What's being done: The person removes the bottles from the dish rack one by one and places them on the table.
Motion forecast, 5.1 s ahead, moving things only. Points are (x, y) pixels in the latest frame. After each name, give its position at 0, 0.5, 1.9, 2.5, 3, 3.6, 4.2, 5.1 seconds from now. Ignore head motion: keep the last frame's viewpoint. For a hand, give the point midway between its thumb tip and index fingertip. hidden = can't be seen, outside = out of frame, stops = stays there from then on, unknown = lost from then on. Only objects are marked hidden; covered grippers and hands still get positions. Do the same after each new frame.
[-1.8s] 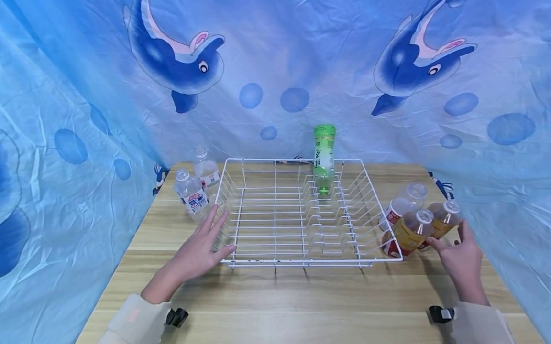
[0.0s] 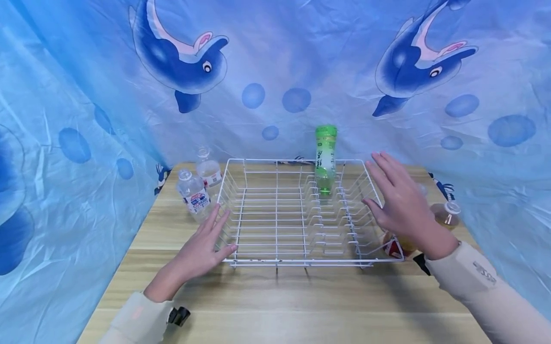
right hand: (364, 182) (340, 176) (326, 162) (324, 162) (322, 159) (320, 164) (320, 163) (326, 159)

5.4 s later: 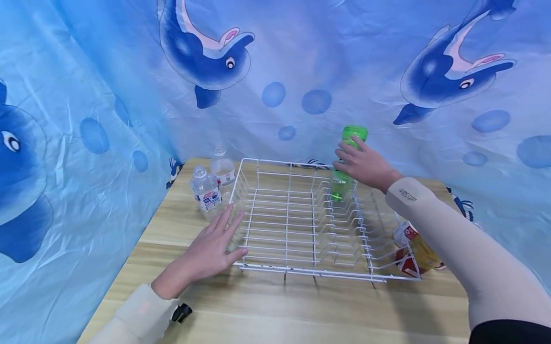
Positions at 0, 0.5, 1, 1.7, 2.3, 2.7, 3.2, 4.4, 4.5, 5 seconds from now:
green plastic bottle: (347, 162) (349, 167) (340, 171) (319, 180) (318, 178) (321, 179) (322, 179) (312, 182) (310, 182) (305, 182)
right hand: (344, 165) (344, 168) (332, 171) (316, 181) (311, 182) (313, 181) (312, 180) (316, 185) (325, 191) (339, 220)

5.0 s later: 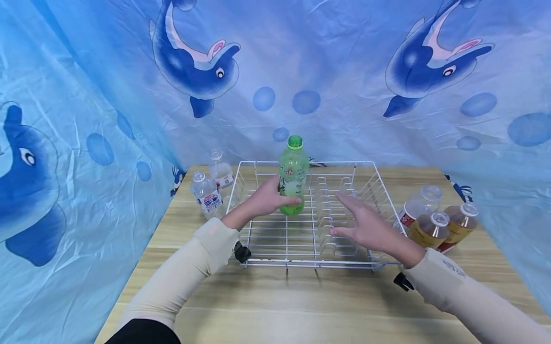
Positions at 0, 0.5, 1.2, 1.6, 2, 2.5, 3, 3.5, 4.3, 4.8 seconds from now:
green plastic bottle: (294, 178) (288, 177) (278, 177) (271, 177) (259, 179) (243, 180) (221, 184) (200, 191) (199, 213) (202, 216)
left hand: (296, 193) (292, 193) (283, 191) (276, 192) (265, 191) (248, 190) (228, 193) (208, 198) (203, 220) (206, 223)
right hand: (329, 212) (356, 218) (370, 225) (370, 225) (371, 227) (371, 228) (379, 232) (384, 234) stops

